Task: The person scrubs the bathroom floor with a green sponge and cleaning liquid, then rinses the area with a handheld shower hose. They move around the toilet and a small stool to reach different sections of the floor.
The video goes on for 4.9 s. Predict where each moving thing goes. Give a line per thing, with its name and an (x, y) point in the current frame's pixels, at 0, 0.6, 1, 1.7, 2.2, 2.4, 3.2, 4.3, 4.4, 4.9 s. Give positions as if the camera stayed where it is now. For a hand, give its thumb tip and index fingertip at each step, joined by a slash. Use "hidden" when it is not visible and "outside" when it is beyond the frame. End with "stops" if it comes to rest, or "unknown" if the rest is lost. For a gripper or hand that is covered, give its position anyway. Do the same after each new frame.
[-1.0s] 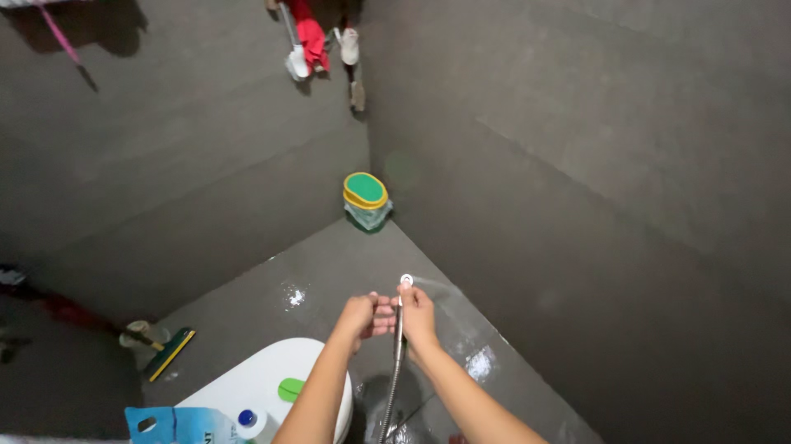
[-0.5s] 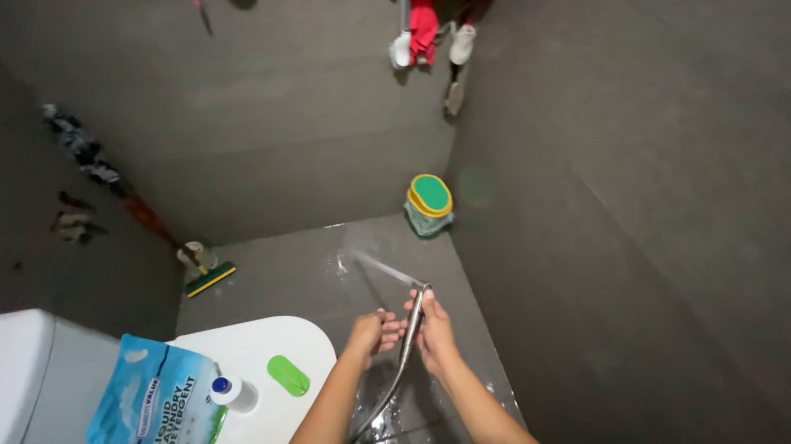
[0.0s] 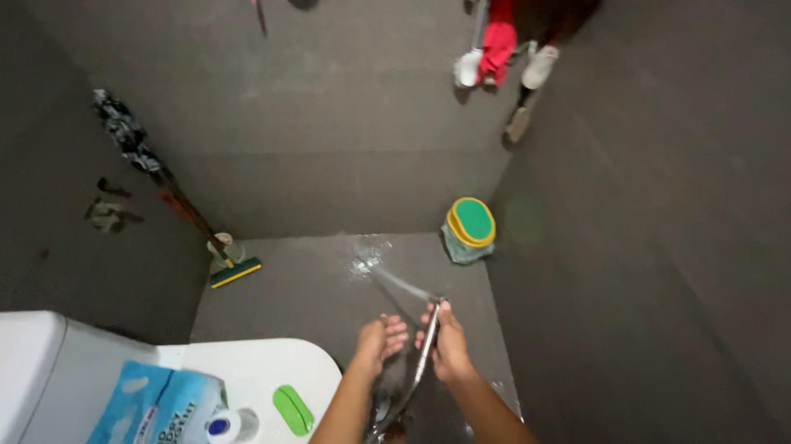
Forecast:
chrome handheld sprayer with hose: (434, 323) (310, 280) (280, 269) (187, 365) outside outside outside outside outside outside
left hand: (384, 318)/(399, 321) (272, 281)/(276, 277) (228, 333)/(235, 328) (133, 436)/(137, 415) outside outside outside outside outside outside
right hand: (447, 306)/(429, 309) (311, 257)/(301, 274) (273, 248)/(266, 267) (192, 364)/(181, 373) outside outside outside outside outside outside

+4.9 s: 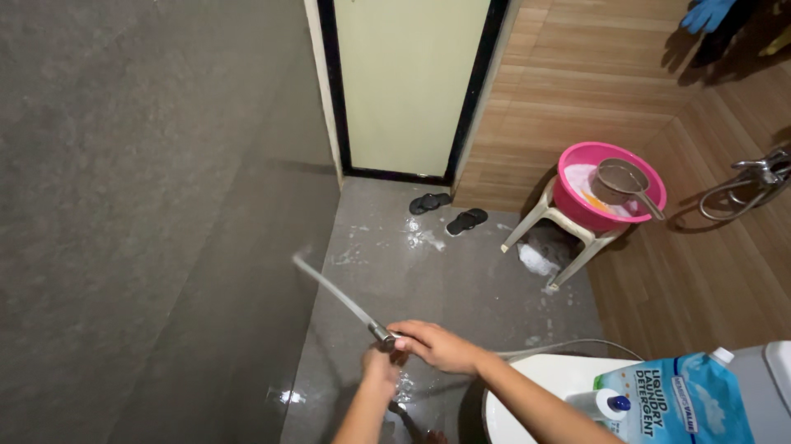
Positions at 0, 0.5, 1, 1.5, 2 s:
chrome handheld sprayer with hose: (392, 338) (429, 345) (449, 348) (450, 392) (452, 386)
left hand: (392, 336)/(395, 332) (376, 367)/(376, 359) (385, 349)/(388, 343) (388, 358)/(391, 350) (390, 355)/(387, 347)
right hand: (400, 344)/(389, 330) (434, 353)/(425, 332) (451, 360)/(444, 340) (451, 399)/(444, 384) (454, 397)/(447, 378)

